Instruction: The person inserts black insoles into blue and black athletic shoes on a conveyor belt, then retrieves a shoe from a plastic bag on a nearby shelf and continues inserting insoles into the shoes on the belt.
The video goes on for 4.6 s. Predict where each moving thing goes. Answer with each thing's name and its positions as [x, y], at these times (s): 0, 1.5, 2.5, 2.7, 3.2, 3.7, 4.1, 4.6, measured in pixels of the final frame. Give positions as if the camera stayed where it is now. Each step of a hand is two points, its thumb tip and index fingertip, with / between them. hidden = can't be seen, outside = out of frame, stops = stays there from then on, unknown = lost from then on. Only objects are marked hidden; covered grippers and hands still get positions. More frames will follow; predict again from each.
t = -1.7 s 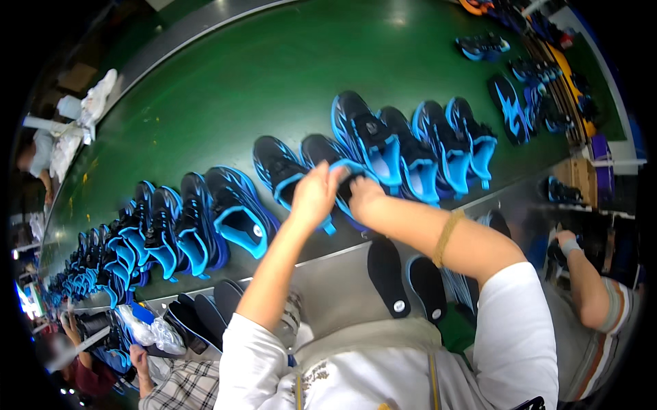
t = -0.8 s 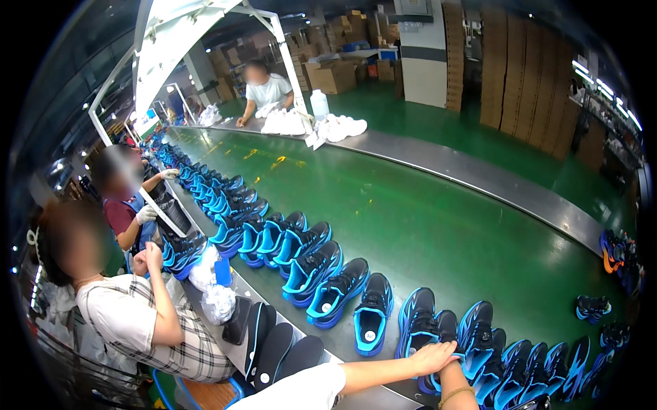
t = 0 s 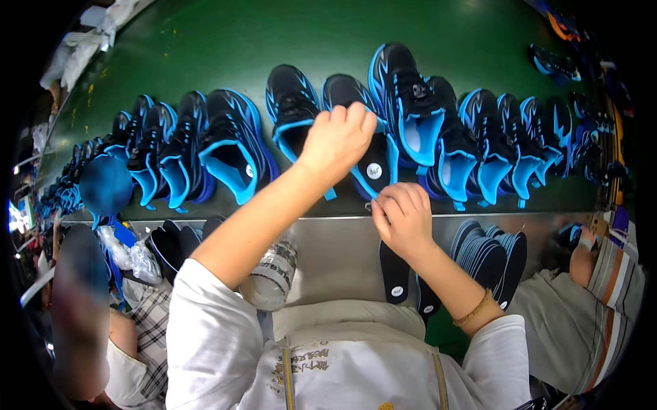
black and blue athletic shoe: [359, 138] [360, 155] hidden hidden hidden hidden hidden hidden
left hand: [362, 139]/[361, 129] [335, 121]/[327, 120] [372, 306]/[381, 293] [435, 349]/[444, 340] outside outside outside outside
right hand: [377, 207]/[383, 201] [446, 242]/[455, 228] [394, 337]/[395, 334] [403, 358]/[401, 356] outside outside outside outside

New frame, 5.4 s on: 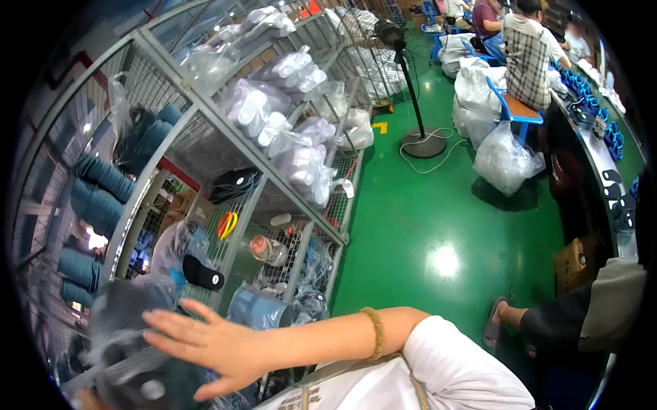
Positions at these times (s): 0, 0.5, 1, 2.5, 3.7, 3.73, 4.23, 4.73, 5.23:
clear plastic bag: [139, 348] [488, 202] [530, 196] [527, 189] [517, 193] [519, 192] [520, 193] [520, 180] [541, 116]
stack of black insoles: hidden hidden hidden hidden [507, 198] [508, 197] [510, 195] [511, 193] [526, 125]
stack of black insoles: hidden hidden hidden hidden [523, 203] [525, 201] [525, 199] [525, 195] [545, 123]
left hand: [148, 332]/[155, 330] [468, 138]/[469, 152] [522, 160]/[521, 163] [516, 188]/[513, 188] [504, 189]/[499, 196] [504, 188]/[499, 195] [508, 189]/[503, 193] [509, 181]/[503, 191] [527, 114]/[529, 134]
right hand: [210, 395]/[153, 331] [496, 182]/[494, 157] [534, 188]/[534, 183] [529, 189]/[532, 200] [528, 206]/[522, 210] [529, 205]/[524, 207] [537, 202]/[527, 205] [527, 195]/[523, 203] [550, 122]/[555, 138]

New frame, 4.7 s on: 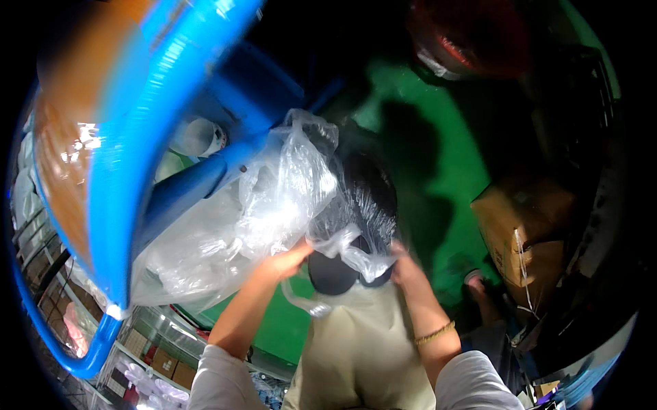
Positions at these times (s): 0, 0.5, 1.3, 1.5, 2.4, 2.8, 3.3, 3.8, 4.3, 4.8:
stack of black insoles: [332, 246] outside hidden hidden hidden hidden hidden hidden hidden hidden
left hand: [310, 241]/[309, 231] outside unknown

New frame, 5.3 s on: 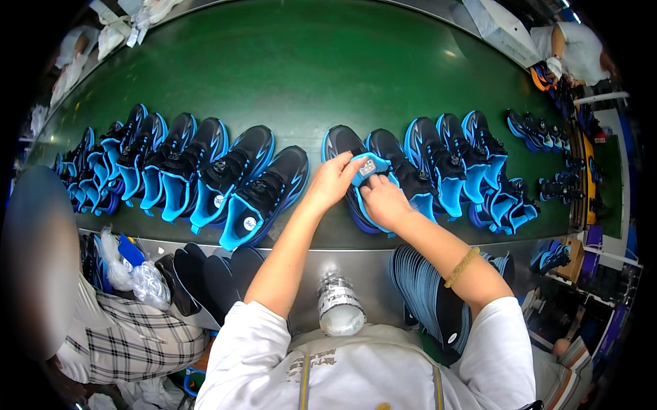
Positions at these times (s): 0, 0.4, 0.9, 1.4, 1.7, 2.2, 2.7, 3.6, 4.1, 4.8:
black and blue athletic shoe: [354, 176] [355, 180] [353, 178] [350, 178] [352, 175] [357, 182] [338, 176] [334, 182] stops
black and blue athletic shoe: [400, 174] [400, 174] [400, 174] [400, 174] [400, 174] [400, 174] [400, 174] [399, 195] [388, 179] [396, 183]
black insole: [366, 187] [369, 190] [369, 193] [369, 196] [370, 198] [358, 204] stops
black insole: hidden hidden hidden hidden hidden hidden hidden [525, 252] [408, 199] hidden
left hand: [361, 160]/[350, 173] [362, 162]/[349, 176] [374, 172]/[362, 160] [366, 167]/[357, 154] [371, 166]/[369, 147] [366, 195]/[366, 175] [351, 184]/[349, 173] [412, 174]/[400, 159] [411, 163]/[397, 168] [415, 167]/[403, 169]
right hand: [368, 201]/[368, 197] [377, 212]/[375, 208] [353, 198]/[351, 190] [364, 216]/[364, 204] [372, 239]/[375, 212] [389, 258]/[387, 244] [361, 236]/[361, 208] [518, 288]/[519, 279] [405, 205]/[404, 202] [409, 197]/[405, 191]

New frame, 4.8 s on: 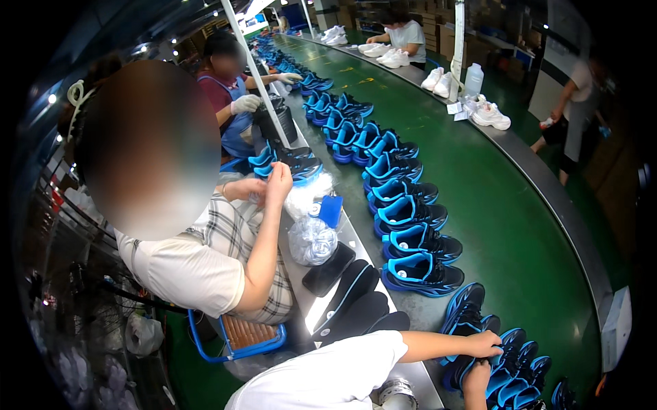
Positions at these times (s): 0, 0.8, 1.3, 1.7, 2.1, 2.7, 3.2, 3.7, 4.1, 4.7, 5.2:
black and blue athletic shoe: [477, 354] [477, 350] [477, 348] [472, 347] [470, 351] [469, 337] stops
black and blue athletic shoe: [506, 359] [506, 359] [506, 359] [506, 359] [506, 359] [506, 359] [506, 359] [492, 380] [493, 382] [490, 379] [487, 381]
black and blue athletic shoe: [521, 371] [521, 371] [521, 371] [521, 371] [506, 368] [505, 403] stops
black and blue athletic shoe: [537, 377] [537, 377] [537, 377] [537, 377] [529, 381] [527, 407] stops
black insole: hidden hidden hidden hidden hidden hidden outside outside [494, 392] [492, 388] [488, 390]
left hand: [499, 352]/[491, 348] [496, 350]/[502, 343] [476, 353]/[485, 347] [471, 341]/[476, 334] [473, 339]/[474, 335] outside [431, 409]/[453, 409] [507, 372]/[504, 364] [511, 375]/[505, 374] [508, 374]/[499, 372] [508, 376]/[505, 372]
right hand: [472, 369]/[474, 365] [460, 370]/[462, 358] [446, 394]/[453, 390] [462, 404]/[474, 395] [499, 383]/[506, 385] outside outside outside [484, 402]/[484, 403] [476, 401]/[476, 400] [472, 400]/[473, 399]

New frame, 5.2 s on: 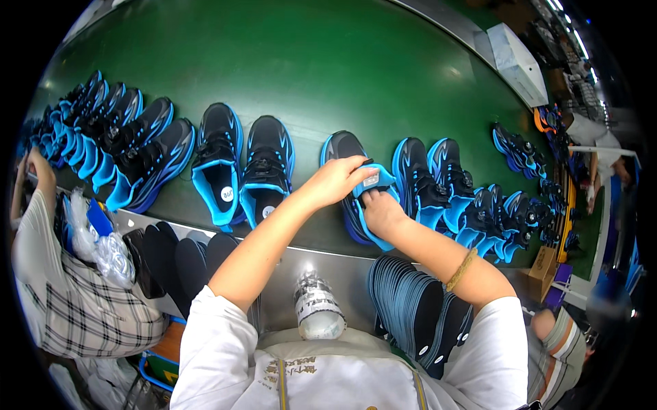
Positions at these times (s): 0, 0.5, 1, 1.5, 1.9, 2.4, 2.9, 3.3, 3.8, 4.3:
black and blue athletic shoe: [359, 188] [356, 185] [339, 178] stops
black and blue athletic shoe: [419, 182] [419, 182] [419, 182] [419, 182] [419, 182] [419, 182] [404, 194] [400, 194] stops
black insole: [370, 198] [373, 209] [343, 202] stops
black insole: hidden hidden hidden hidden hidden [494, 273] [412, 203] [406, 208] [396, 202] [397, 206]
left hand: [373, 172]/[369, 166] [370, 185]/[377, 171] [343, 169]/[342, 160] [343, 165]/[343, 152] [353, 165]/[367, 145] [413, 202]/[414, 179] [425, 173]/[405, 175] [418, 179]/[405, 176] [413, 182]/[403, 183] [415, 182]/[410, 161]
right hand: [368, 217]/[370, 213] [371, 246]/[375, 233] [354, 249]/[352, 234] [458, 327]/[464, 319] [459, 332]/[467, 324] [495, 297]/[491, 293] [412, 218]/[412, 219] [411, 234]/[414, 230] [398, 216]/[398, 212] [397, 226]/[390, 212]

